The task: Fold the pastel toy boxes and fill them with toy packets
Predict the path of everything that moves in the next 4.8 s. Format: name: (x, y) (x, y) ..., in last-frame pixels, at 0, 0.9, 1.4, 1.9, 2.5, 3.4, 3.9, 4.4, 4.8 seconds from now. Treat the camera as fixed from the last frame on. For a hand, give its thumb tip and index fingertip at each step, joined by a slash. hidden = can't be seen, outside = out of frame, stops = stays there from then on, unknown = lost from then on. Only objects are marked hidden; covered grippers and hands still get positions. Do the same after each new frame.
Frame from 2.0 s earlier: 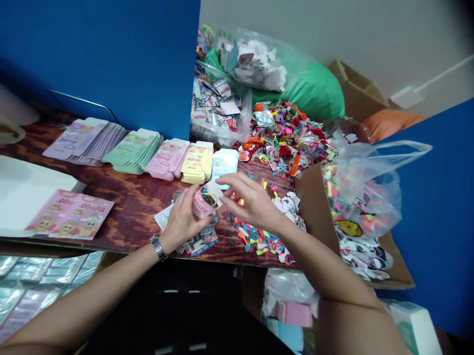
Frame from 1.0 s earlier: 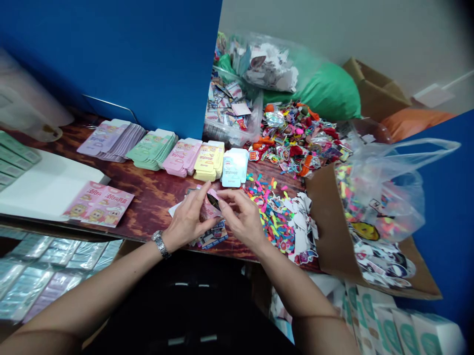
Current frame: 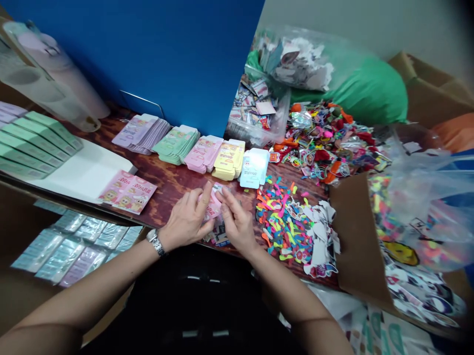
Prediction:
pink toy box: (215, 202) (133, 194) (147, 204) stops
pink toy box: hidden (202, 149) (200, 153) (201, 177) (222, 195) (221, 202) (202, 195) (196, 189) (209, 196)
flat printed card packet: hidden hidden hidden hidden hidden hidden (221, 195) (217, 203) (238, 190)
left hand: (212, 216)/(210, 182) (182, 191)/(175, 166) (193, 183)/(186, 162) unknown
right hand: (222, 207)/(222, 186) (199, 178)/(198, 159) (203, 164)/(200, 163) (206, 222)/(195, 222) (227, 205)/(222, 190) (224, 208)/(219, 189) (227, 203)/(225, 192) (218, 209)/(219, 204) (257, 195)/(258, 185)

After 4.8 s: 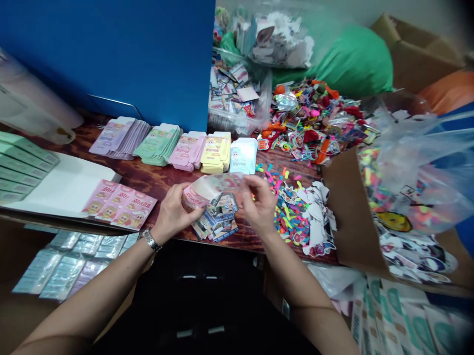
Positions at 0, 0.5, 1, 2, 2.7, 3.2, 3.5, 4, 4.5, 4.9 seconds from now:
pink toy box: (197, 194) (211, 197) (220, 203) (229, 205) (237, 196) (235, 196) (238, 195) (229, 197) (223, 199) (223, 197)
small pink plastic toy: hidden hidden hidden (278, 190) (251, 189) (247, 190) (249, 190) hidden hidden hidden
red toy packet with orange label: hidden hidden hidden hidden hidden (264, 143) (272, 145) (240, 198) (233, 195) (229, 189)
left hand: (201, 206)/(191, 186) (213, 211)/(207, 187) (218, 215)/(216, 189) (229, 217)/(225, 190) (235, 207)/(233, 179) (235, 208)/(229, 182) (236, 206)/(232, 178) (230, 208)/(227, 178) (226, 209)/(220, 182) (225, 208)/(220, 180)
right hand: (244, 187)/(243, 176) (268, 187)/(264, 180) (289, 191)/(293, 186) (277, 191)/(277, 192) (256, 190)/(250, 184) (266, 143)/(269, 139) (278, 152)/(279, 141) (250, 197)/(244, 190) (242, 190)/(239, 186) (235, 199)/(225, 193)

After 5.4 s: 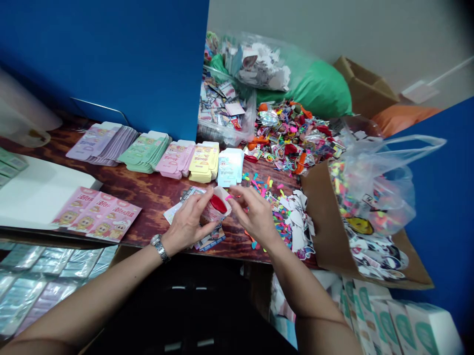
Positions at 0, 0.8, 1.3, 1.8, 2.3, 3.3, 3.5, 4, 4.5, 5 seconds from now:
pink toy box: (216, 207) (210, 211) (208, 214) (209, 210) (183, 213) (178, 209) (178, 209) (161, 215) (124, 211) (121, 223)
pink toy box: hidden hidden hidden hidden hidden hidden hidden (168, 159) (168, 161) (158, 179)
left hand: (214, 220)/(212, 190) (214, 223)/(212, 196) (212, 223)/(209, 191) (212, 221)/(203, 187) (188, 222)/(173, 190) (181, 224)/(163, 193) (181, 225)/(164, 190) (165, 224)/(155, 193) (146, 216)/(132, 190) (167, 186)/(162, 175)
right hand: (232, 201)/(227, 191) (227, 212)/(218, 208) (221, 210)/(214, 208) (219, 210)/(210, 203) (192, 218)/(179, 202) (176, 216)/(167, 193) (175, 220)/(168, 193) (177, 214)/(166, 196) (161, 174)/(168, 162) (177, 213)/(161, 207)

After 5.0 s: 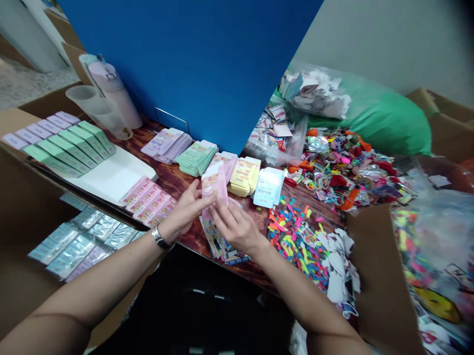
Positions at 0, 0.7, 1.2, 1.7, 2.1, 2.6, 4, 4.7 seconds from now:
pink toy box: (215, 187) (234, 210) (241, 215) (237, 217) (237, 214) (239, 216) (225, 216) (217, 210)
left hand: (219, 194)/(210, 181) (232, 224)/(230, 194) (231, 224)/(234, 207) (235, 226)/(234, 194) (233, 226)/(231, 193) (230, 226)/(230, 193) (224, 233)/(224, 204) (218, 222)/(212, 199)
right hand: (218, 221)/(207, 211) (235, 221)/(234, 208) (239, 227)/(235, 208) (242, 215)/(237, 205) (239, 215)/(234, 208) (237, 231)/(237, 210) (228, 211)/(227, 207) (231, 219)/(239, 203)

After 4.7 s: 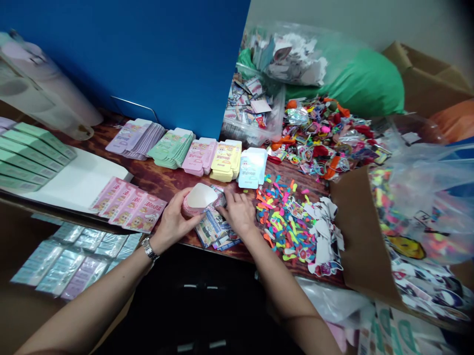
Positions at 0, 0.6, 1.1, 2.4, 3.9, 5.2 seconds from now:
pink toy box: (196, 200) (198, 200) (216, 202) (236, 213) (245, 206) (237, 206)
dark printed card packet: (220, 200) (217, 197) (225, 204) (239, 214) hidden hidden
small yellow plastic toy: hidden hidden hidden (275, 204) (253, 207) (243, 201)
clear packet with green toy: hidden hidden hidden hidden (303, 154) (251, 200)
left hand: (202, 212)/(193, 190) (202, 209)/(196, 195) (216, 213)/(213, 190) (234, 224)/(235, 198) (239, 214)/(243, 190) (242, 218)/(237, 192)
right hand: (218, 206)/(225, 189) (242, 200)/(230, 194) (245, 207)/(237, 197) (275, 202)/(273, 202) (298, 159)/(301, 152) (262, 201)/(253, 194)

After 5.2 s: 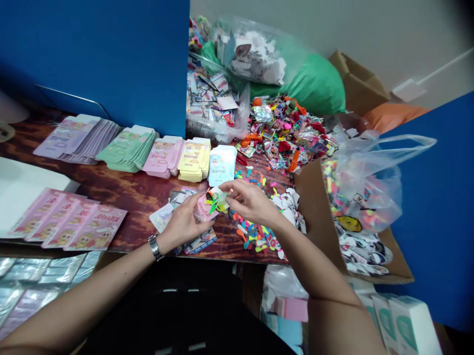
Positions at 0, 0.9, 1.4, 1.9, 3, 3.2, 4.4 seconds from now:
pink toy box: (207, 206) (203, 211) (201, 208) (195, 214) (185, 221) (184, 211) (76, 237)
clear packet with green toy: (218, 199) (211, 207) hidden hidden hidden hidden hidden
left hand: (212, 219)/(206, 192) (206, 222)/(202, 193) (203, 222)/(196, 186) (200, 225)/(196, 191) (191, 227)/(181, 192) (187, 226)/(172, 188) (146, 213)/(138, 186)
right hand: (228, 199)/(219, 193) (218, 203)/(213, 200) (219, 213)/(208, 205) (208, 214)/(200, 212) (192, 225)/(189, 201) (194, 220)/(194, 193) (155, 172)/(161, 163)

